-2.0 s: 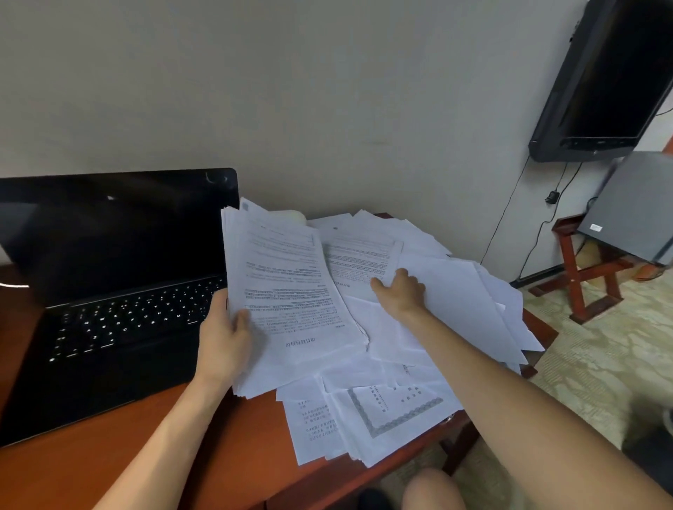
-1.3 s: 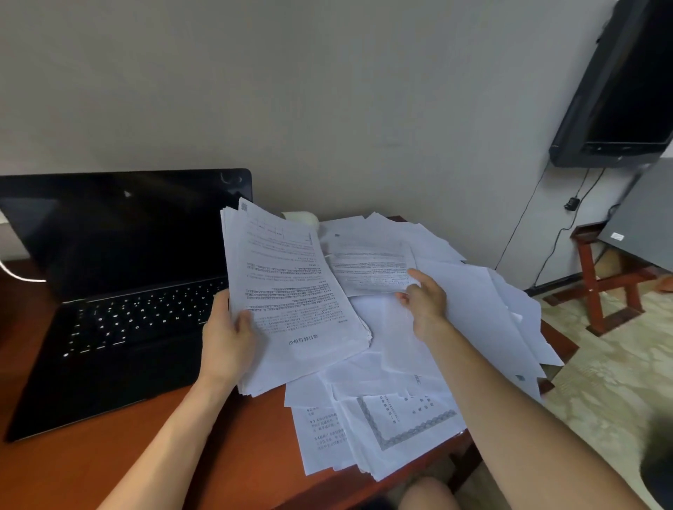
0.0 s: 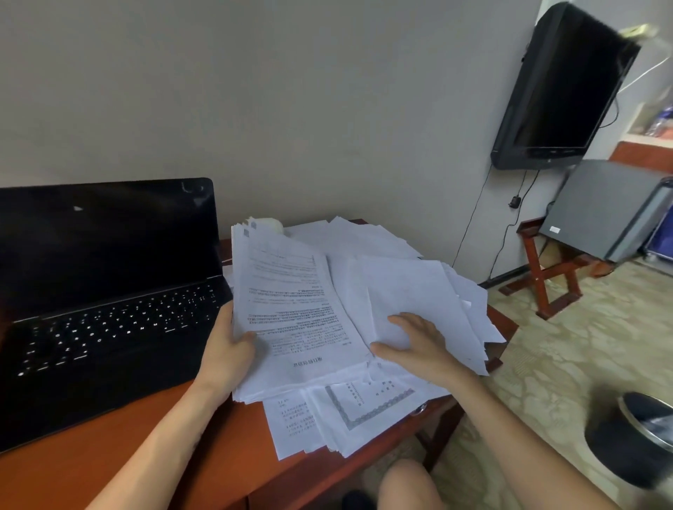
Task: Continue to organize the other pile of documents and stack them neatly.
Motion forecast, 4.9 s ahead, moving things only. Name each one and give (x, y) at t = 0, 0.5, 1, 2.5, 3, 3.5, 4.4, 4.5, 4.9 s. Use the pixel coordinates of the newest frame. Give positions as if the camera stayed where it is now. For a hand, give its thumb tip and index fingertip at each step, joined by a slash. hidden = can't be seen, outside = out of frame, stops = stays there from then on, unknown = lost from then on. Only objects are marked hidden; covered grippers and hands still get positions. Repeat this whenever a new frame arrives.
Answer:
stack of white documents: (294, 313) (281, 310) (277, 339) (293, 338) (299, 324) (242, 290) (288, 309) (287, 309) (267, 300)
blank white sheets: (413, 305) (382, 308) (340, 266) (315, 317) hidden hidden hidden hidden hidden
left hand: (252, 336)/(250, 302) (241, 328)/(237, 297) (256, 336)/(256, 304) (262, 323)/(253, 309) (256, 329)/(249, 304) (210, 315)/(199, 285) (251, 325)/(243, 298) (251, 324)/(243, 299) (235, 318)/(224, 293)
right hand: (375, 346)/(389, 317) (402, 330)/(403, 343) (397, 289)/(391, 291) (384, 322)/(398, 301) (376, 327)/(364, 328) (338, 326)/(384, 304) (423, 333)/(433, 304) (395, 350)/(400, 319) (371, 372)/(389, 331)

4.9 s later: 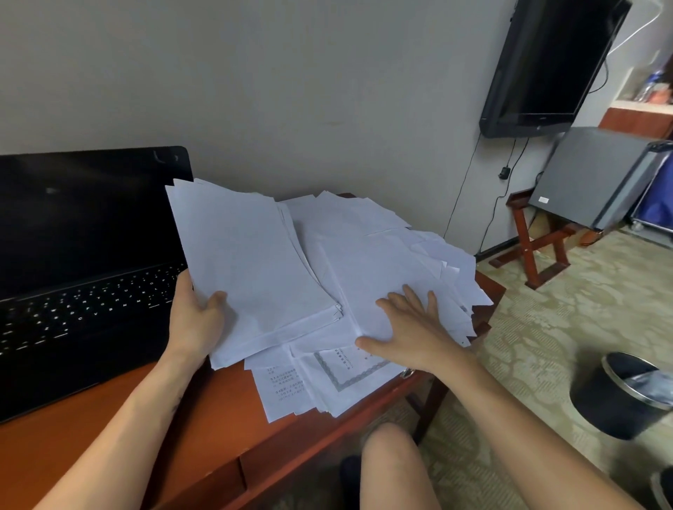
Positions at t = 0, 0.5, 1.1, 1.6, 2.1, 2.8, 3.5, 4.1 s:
stack of white documents: (252, 271) (258, 273) (265, 277) (264, 288) (292, 301) (266, 274) (164, 312) (161, 314)
blank white sheet: (387, 284) (390, 282) (379, 246) (342, 254) (305, 288) hidden hidden hidden
left hand: (220, 290)/(207, 265) (224, 293)/(213, 267) (230, 296)/(221, 270) (240, 299)/(234, 275) (256, 294)/(253, 281) (223, 297)/(217, 269) (110, 354)/(94, 314) (103, 359)/(84, 316)
right hand: (360, 337)/(378, 297) (367, 327)/(386, 298) (410, 281)/(402, 267) (390, 287)/(384, 268) (354, 296)/(355, 275) (360, 297)/(355, 282) (307, 334)/(310, 298) (294, 269)/(295, 271)

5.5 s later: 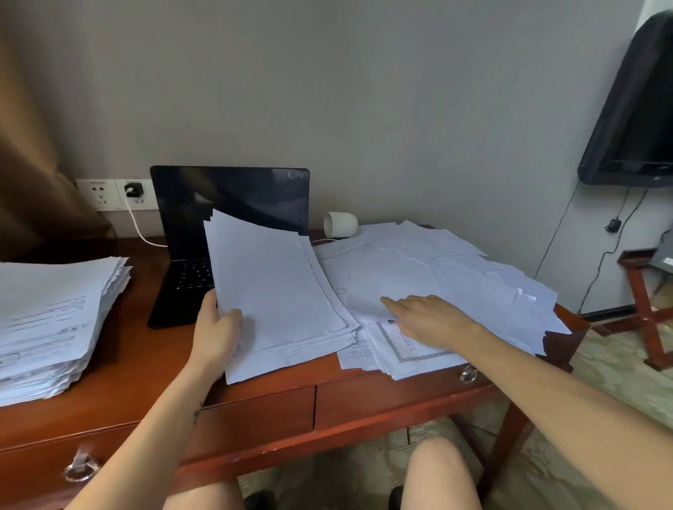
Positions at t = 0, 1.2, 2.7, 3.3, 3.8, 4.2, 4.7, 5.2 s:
stack of white documents: (276, 297) (306, 314) (329, 294) (324, 304) (330, 304) (333, 307) (335, 300) (333, 227)
white sheet with pen doodle: hidden (424, 284) (405, 266) (344, 286) (329, 295) (330, 296) (331, 294) (325, 236)
left hand: (236, 316)/(232, 287) (264, 305)/(265, 308) (297, 296)/(291, 280) (298, 298)/(293, 282) (306, 295)/(300, 277) (302, 289)/(298, 275) (293, 300)/(292, 275) (272, 251)/(276, 224)
right hand: (404, 312)/(384, 290) (362, 320)/(370, 302) (427, 276)/(430, 273) (388, 279)/(389, 276) (380, 283)/(383, 302) (385, 295)/(388, 299) (384, 294)/(384, 299) (372, 255)/(374, 236)

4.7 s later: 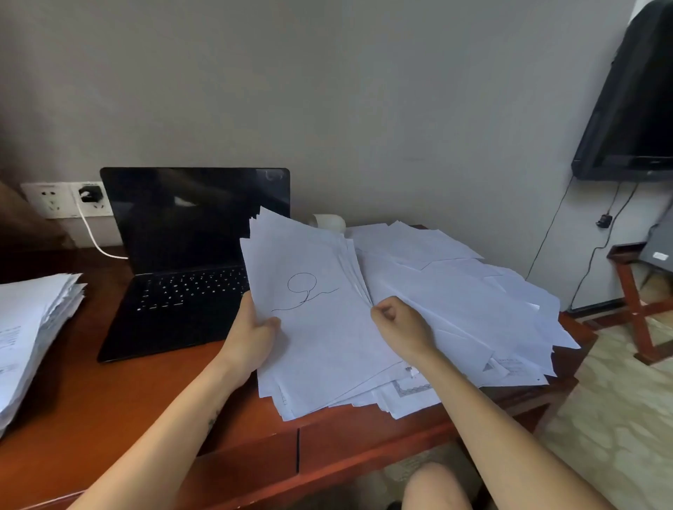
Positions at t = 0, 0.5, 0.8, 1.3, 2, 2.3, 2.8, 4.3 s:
stack of white documents: (321, 319) (315, 239) (254, 243) (240, 279) (232, 269) (240, 268) (327, 305) (338, 288)
white sheet with pen doodle: (316, 313) (305, 251) (242, 255) (236, 286) (228, 274) (237, 273) (327, 301) (338, 283)
left hand: (272, 321)/(271, 291) (242, 269)/(246, 237) (185, 284)/(182, 242) (173, 261)/(155, 244) (172, 266)/(151, 251) (189, 286)/(178, 268) (278, 314)/(282, 291) (301, 284)/(302, 272)
right hand: (376, 309)/(376, 314) (361, 270)/(363, 248) (314, 281)/(313, 249) (291, 272)/(303, 244) (284, 287)/(292, 259) (298, 306)/(297, 292) (375, 318)/(372, 298) (403, 265)/(412, 259)

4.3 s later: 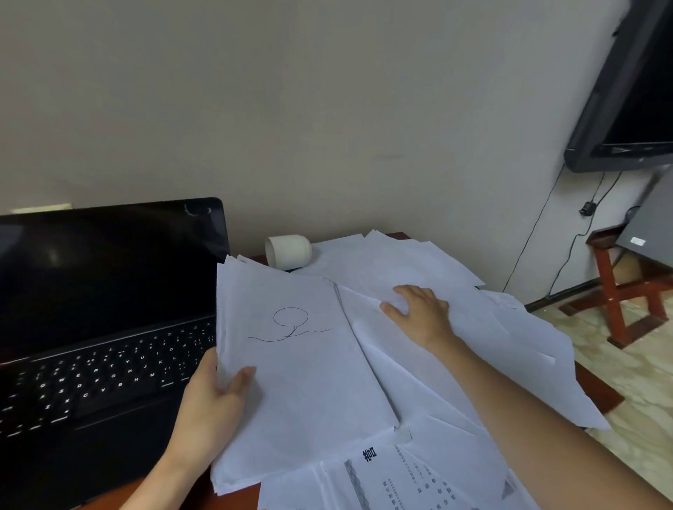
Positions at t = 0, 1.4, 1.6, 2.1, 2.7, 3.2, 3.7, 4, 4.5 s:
stack of white documents: (300, 368) (283, 384) (274, 382) (304, 392) (298, 376) (277, 376) (266, 375) stops
blank white sheet: (405, 289) (347, 359) (342, 376) (317, 384) hidden hidden hidden hidden hidden
creased white sheet: hidden hidden hidden hidden (460, 354) (454, 349) (408, 345) (411, 350) (408, 342)
left hand: (248, 367)/(248, 351) (262, 371)/(251, 354) (263, 363)/(252, 354) (261, 377)/(258, 348) (253, 368)/(247, 340) (232, 370)/(226, 339) (223, 368)/(216, 339) stops
right hand: (385, 304)/(395, 291) (402, 363)/(413, 337) (410, 366)/(395, 343) (388, 368)/(372, 347) (455, 410)/(456, 376) (473, 391)/(468, 372) (421, 408)/(404, 373) (427, 420)/(409, 365) (439, 403)/(409, 371)

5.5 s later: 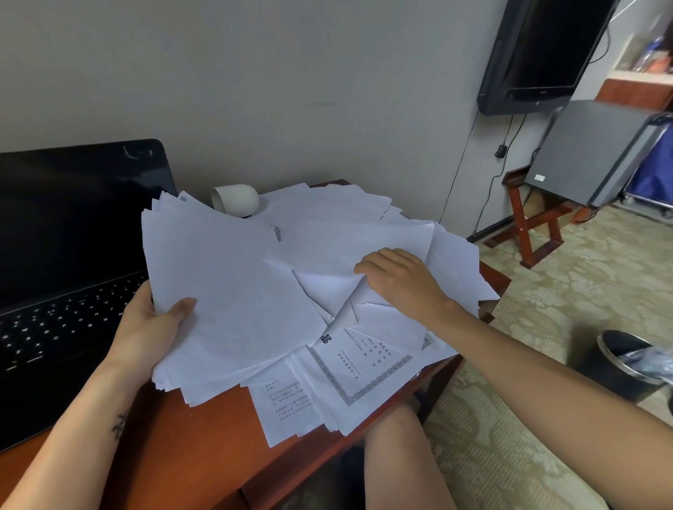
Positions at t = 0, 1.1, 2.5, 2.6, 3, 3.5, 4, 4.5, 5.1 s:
stack of white documents: (229, 298) (239, 301) (257, 325) (255, 328) (269, 321) (273, 313) (240, 295) stops
creased white sheet: (352, 247) (442, 191) (283, 292) (291, 291) (279, 299) hidden hidden hidden hidden
left hand: (193, 293)/(184, 274) (204, 293)/(195, 276) (207, 283)/(227, 283) (228, 299)/(233, 288) (240, 323)/(223, 285) (228, 310)/(233, 286) (192, 299)/(184, 272) stops
right hand: (380, 269)/(363, 270) (480, 218)/(475, 198) (308, 306)/(309, 277) (337, 290)/(338, 263) (312, 299)/(328, 274) (321, 296)/(320, 283) (340, 247)/(343, 225) (349, 241)/(348, 245) (338, 241)/(336, 254)

